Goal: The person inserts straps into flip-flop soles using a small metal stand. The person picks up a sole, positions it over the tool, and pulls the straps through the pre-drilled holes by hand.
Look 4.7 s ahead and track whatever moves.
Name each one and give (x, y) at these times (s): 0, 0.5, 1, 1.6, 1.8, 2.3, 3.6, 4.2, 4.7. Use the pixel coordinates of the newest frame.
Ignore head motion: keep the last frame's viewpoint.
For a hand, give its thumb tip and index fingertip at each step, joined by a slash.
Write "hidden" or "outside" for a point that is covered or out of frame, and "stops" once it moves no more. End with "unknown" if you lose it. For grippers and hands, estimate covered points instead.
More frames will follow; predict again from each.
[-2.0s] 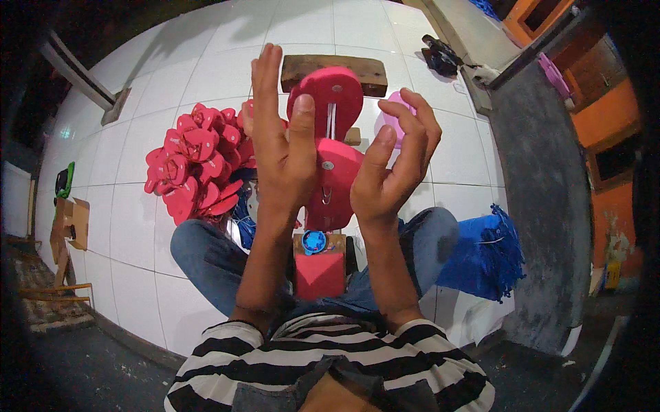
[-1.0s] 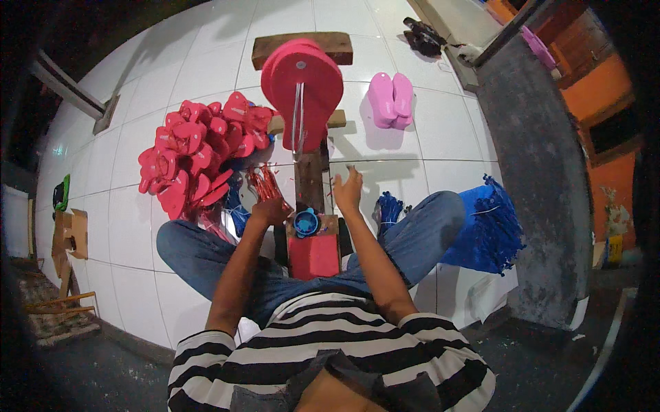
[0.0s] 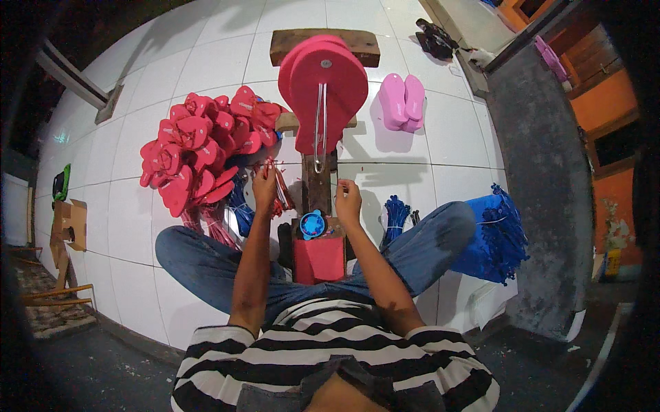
red flip-flop strap: (271, 180) (289, 183) (271, 211) (339, 207) (341, 209) (364, 208) (354, 195) (293, 179) (296, 168)
red flip-flop strap: (271, 180) (290, 183) (268, 215) (340, 228) (361, 232) stops
left hand: (272, 170)/(272, 179) (292, 195)/(291, 195) (267, 195)/(281, 191) (327, 220)/(330, 234) (334, 222)/(337, 237) (358, 220)/(356, 234) (336, 207)/(339, 201) (285, 159)/(292, 160) (275, 147)/(294, 144)
right hand: (337, 185)/(338, 182) (297, 183)/(298, 173) (329, 187)/(323, 192) (364, 173)/(361, 177) (370, 165)/(367, 177) (388, 158)/(380, 179) (366, 164)/(357, 159) (311, 216)/(310, 210) (313, 205)/(310, 205)

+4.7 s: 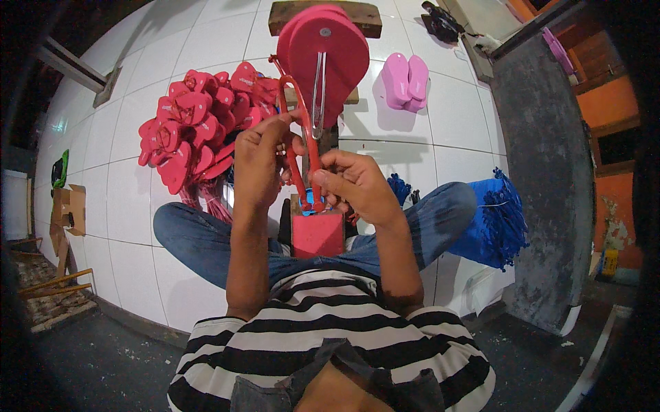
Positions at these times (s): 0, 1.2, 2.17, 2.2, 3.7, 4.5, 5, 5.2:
red flip-flop sole: (327, 67) (327, 67) (327, 67) (327, 67) (332, 71) (315, 151) (326, 145) (322, 204)
red flip-flop strap: (301, 139) (343, 167) (353, 159) (353, 158) hidden hidden hidden (318, 245)
left hand: (281, 117)/(300, 116) (344, 178)/(347, 171) (306, 191)/(304, 190) (306, 191)/(304, 190) (324, 73)/(318, 44) (302, 138)/(300, 122) (310, 116)/(309, 106) (314, 193)/(305, 177)
right hand: (317, 176)/(313, 177) (357, 136)/(352, 125) (344, 176)/(343, 169) (343, 176)/(342, 170) (337, 126)/(339, 112) (317, 140)/(322, 122) (331, 119)/(334, 106) (327, 196)/(335, 172)

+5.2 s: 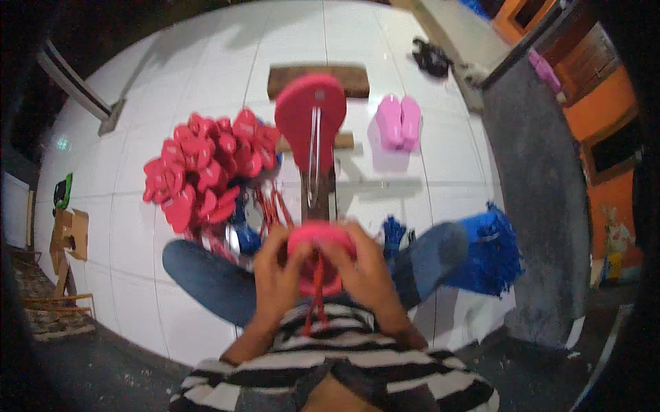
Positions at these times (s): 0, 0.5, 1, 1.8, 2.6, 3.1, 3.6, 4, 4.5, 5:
red flip-flop sole: (321, 255) (302, 197) (341, 234) (342, 179) (334, 122) (334, 122) (334, 122) (329, 120) (333, 154) (329, 156)
red flip-flop strap: (317, 294) (316, 253) (319, 249) (326, 243) (335, 196) (340, 182) (338, 197) (334, 204) (329, 187) (326, 217)
left hand: (313, 248)/(304, 233) (284, 209)/(274, 190) (300, 235)/(293, 210) (315, 176)/(299, 167) (330, 214)/(333, 211) (289, 209)/(289, 203) (315, 184)/(315, 180) (314, 106)/(306, 74) (308, 157)/(297, 130) (307, 128)/(328, 132)
right hand: (324, 250)/(332, 227) (319, 233)/(298, 243) (344, 230)/(341, 213) (325, 192)/(350, 156) (335, 223)/(336, 217) (380, 221)/(379, 210) (335, 206)/(332, 194) (324, 197)/(325, 193) (327, 191)/(332, 178) (324, 153)/(324, 124)

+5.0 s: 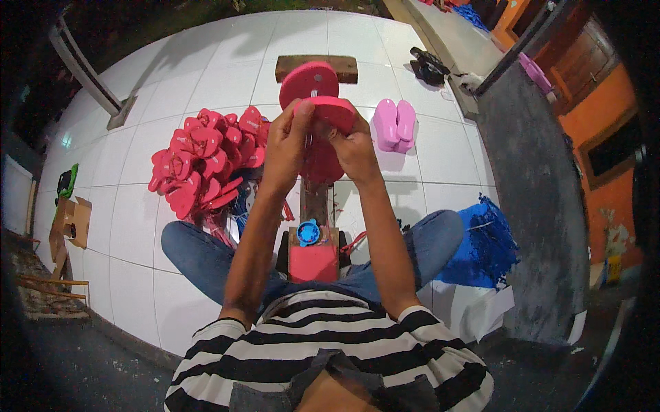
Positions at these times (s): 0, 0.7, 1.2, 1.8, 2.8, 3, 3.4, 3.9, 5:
red flip-flop sole: (323, 134) (327, 159) (329, 157) (334, 267) (307, 216) (308, 214) (303, 182) (299, 154) (301, 110)
red flip-flop strap: (317, 175) (311, 206) (306, 226) hidden (331, 248) (326, 237) (309, 204) (282, 148) (340, 162)
left hand: (305, 105)/(322, 112) (317, 143)/(323, 140) (318, 139)/(322, 142) (324, 203)/(327, 203) (295, 209)/(290, 195) (304, 221)/(300, 198) (309, 200)/(281, 174) (319, 147)/(283, 113) (335, 192)/(339, 179)
right hand: (318, 128)/(319, 106) (317, 161)/(322, 141) (319, 157)/(323, 138) (333, 226)/(339, 202) (327, 234)/(332, 227) (327, 212)/(326, 190) (325, 184)/(333, 174) (328, 179)/(333, 167) (350, 171)/(347, 172)

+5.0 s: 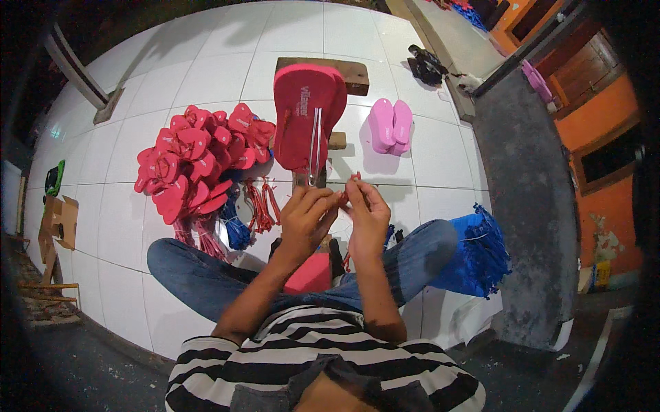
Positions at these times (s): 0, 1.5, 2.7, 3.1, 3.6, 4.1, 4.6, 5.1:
red flip-flop sole: (300, 118) (303, 189) (360, 216) (350, 197) (338, 215) stops
red flip-flop sole: (336, 103) (336, 103) (336, 103) (336, 103) (336, 103) (336, 103) (336, 103) (324, 114)
red flip-flop strap: (345, 187) hidden (357, 214) (352, 196) (343, 193) (343, 193) hidden hidden
red flip-flop strap: hidden hidden hidden (354, 251) (335, 239) (341, 238) (329, 163) (424, 199)
left hand: (334, 209)/(339, 196) (304, 179)/(290, 167) (325, 229)/(321, 223) (350, 277)/(346, 272) (332, 231)/(331, 230) (336, 215)/(344, 207) (308, 177)/(310, 162) (324, 90)/(330, 66)
right hand: (351, 187)/(347, 187) (332, 171)/(317, 158) (359, 207)/(361, 199) (355, 225)/(361, 227) (346, 231)/(350, 224) (368, 222)/(371, 214) (337, 176)/(331, 165) (336, 170)/(338, 155)

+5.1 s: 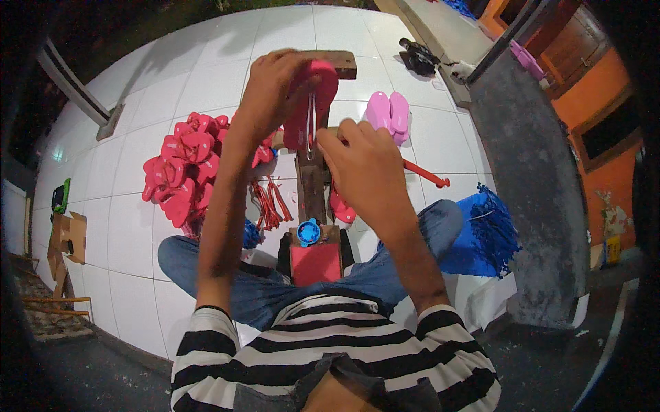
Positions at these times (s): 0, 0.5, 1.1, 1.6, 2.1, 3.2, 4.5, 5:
red flip-flop sole: (312, 101) (311, 127) (314, 209) (307, 187) (329, 195) (331, 157) (327, 109) (327, 109)
red flip-flop strap: (418, 171) hidden hidden (310, 227) hidden hidden (321, 175) (322, 184)
left hand: (312, 82)/(315, 59) (312, 121)/(309, 104) (316, 206)/(308, 188) (279, 205)/(265, 183) (305, 209)/(302, 186) (312, 170)/(299, 150) (298, 211)/(298, 204) (321, 192)/(317, 187)
right hand: (330, 152)/(330, 138) (321, 117)/(317, 106) (322, 214)/(336, 202) (337, 203)/(310, 206) (336, 199)/(337, 183) (334, 183)/(351, 149) (341, 200)/(337, 196) (333, 186)/(327, 175)

